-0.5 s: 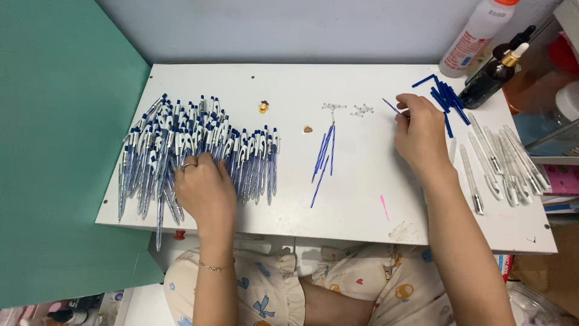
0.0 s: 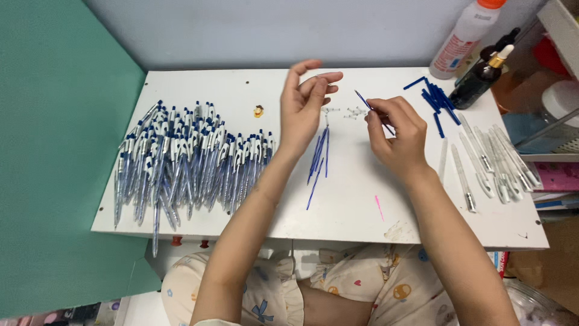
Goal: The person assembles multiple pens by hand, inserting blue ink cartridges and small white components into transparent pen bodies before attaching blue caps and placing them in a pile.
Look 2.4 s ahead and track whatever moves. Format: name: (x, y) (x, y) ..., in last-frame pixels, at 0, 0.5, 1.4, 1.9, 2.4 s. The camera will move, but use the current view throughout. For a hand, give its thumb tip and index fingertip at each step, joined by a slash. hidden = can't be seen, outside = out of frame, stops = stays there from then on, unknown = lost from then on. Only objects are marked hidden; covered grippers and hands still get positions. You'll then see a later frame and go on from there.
blue ink cartridge: (375, 112) (364, 123) (361, 123) (357, 126) (348, 129)
left hand: (322, 81)/(319, 66) (329, 101)/(332, 94) (335, 105)/(337, 100) (346, 112)/(349, 110) (341, 108)/(346, 106)
right hand: (373, 110)/(368, 103) (361, 120)/(353, 117) (361, 123)/(355, 118) (373, 117)/(377, 117) (432, 136)/(442, 141)

